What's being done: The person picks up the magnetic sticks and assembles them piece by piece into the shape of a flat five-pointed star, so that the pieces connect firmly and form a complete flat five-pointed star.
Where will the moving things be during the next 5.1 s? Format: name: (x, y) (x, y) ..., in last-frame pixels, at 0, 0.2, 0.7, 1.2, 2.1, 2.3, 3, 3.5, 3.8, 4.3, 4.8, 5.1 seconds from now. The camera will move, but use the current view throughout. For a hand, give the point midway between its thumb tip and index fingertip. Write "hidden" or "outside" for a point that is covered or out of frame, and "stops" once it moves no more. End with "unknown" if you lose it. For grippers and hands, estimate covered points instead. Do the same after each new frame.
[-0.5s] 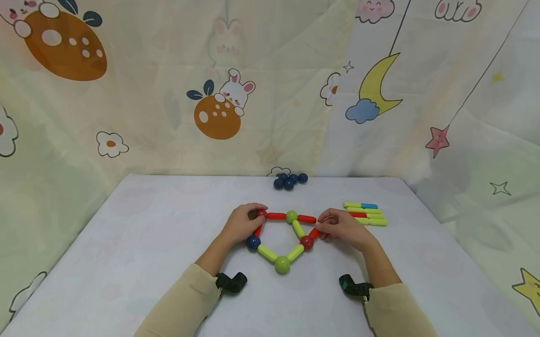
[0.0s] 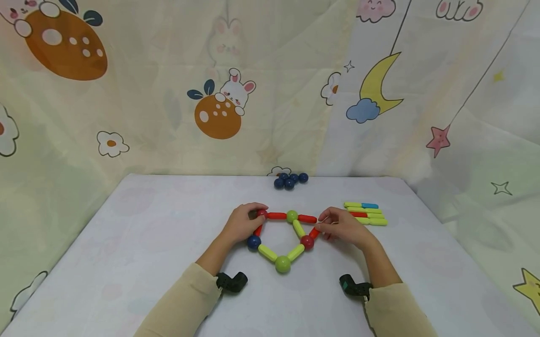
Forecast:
dark blue magnetic ball: (289, 183) (289, 183) (289, 183) (289, 183) (289, 184) (289, 184) (287, 188) (288, 189) (289, 186) (289, 189) (298, 190) (303, 194)
right hand: (319, 225) (319, 225) (323, 206) (312, 188) (291, 181) (289, 184) (289, 187) (290, 188) (292, 185) (291, 188) (301, 189) (306, 192)

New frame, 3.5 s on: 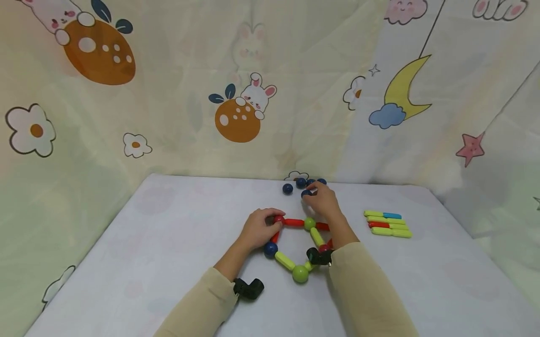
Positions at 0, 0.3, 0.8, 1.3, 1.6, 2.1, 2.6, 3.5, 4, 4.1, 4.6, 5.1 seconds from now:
dark blue magnetic ball: (306, 195) (307, 192) (308, 195) (317, 197) (322, 201) (335, 206) (343, 215) (343, 228) (342, 228) (342, 228) (340, 226) (331, 218)
right hand: (308, 194) (310, 190) (309, 193) (320, 195) (325, 198) (337, 203) (346, 213) (345, 227) (344, 228) (345, 228) (344, 226) (339, 222)

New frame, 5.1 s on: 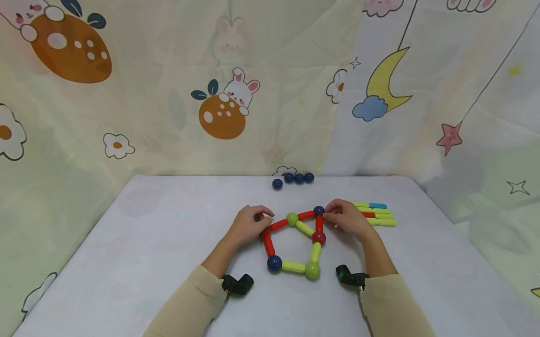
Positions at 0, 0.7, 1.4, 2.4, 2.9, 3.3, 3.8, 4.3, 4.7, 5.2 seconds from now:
red magnetic stick: (319, 224) (301, 216) (297, 213) stops
dark blue magnetic ball: (319, 212) (296, 203) (288, 202) stops
lime green magnetic stick: (371, 222) (371, 222) (371, 222) (371, 222) (371, 222) (367, 221) (368, 223) (368, 219) (366, 208) (339, 209)
right hand: (326, 215) (303, 218) (307, 221) (319, 217) (361, 215) (376, 222) (371, 227) (371, 224) (366, 209) (340, 211)

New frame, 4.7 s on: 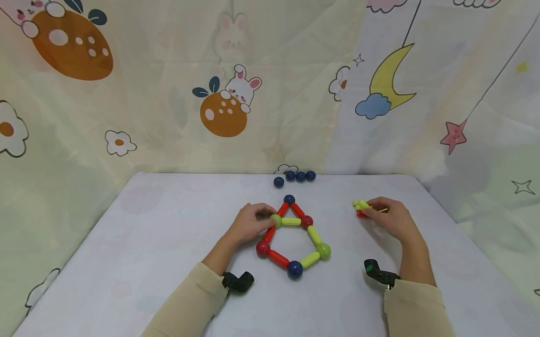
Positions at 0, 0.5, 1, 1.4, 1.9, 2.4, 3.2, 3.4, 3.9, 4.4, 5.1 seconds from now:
lime green magnetic stick: (368, 207) (341, 208) (325, 212) (321, 216) (322, 220) (322, 223) stops
right hand: (368, 208) (341, 209) (324, 213) (320, 220) (322, 224) (324, 227) (364, 214) (376, 213) (390, 217) (392, 222) (391, 222)

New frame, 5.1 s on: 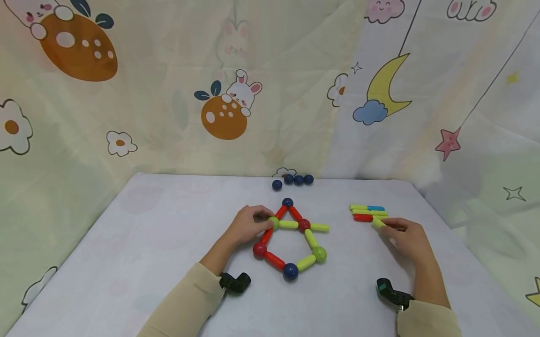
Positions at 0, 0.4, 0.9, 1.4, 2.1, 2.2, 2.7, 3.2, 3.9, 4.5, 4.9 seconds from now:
lime green magnetic stick: (381, 226) (381, 222) (372, 219) (364, 220) (351, 227) (350, 227) (343, 230) (337, 238) (334, 241) stops
right hand: (386, 226) (386, 222) (376, 218) (366, 220) (352, 227) (352, 227) (347, 229) (341, 235) (335, 239) stops

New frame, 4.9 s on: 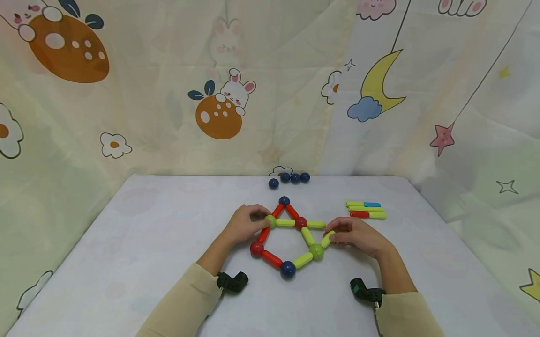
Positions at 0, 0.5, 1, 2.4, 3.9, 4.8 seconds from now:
right hand: (330, 236) (329, 236) (331, 233) (302, 188) (272, 179) (275, 183)

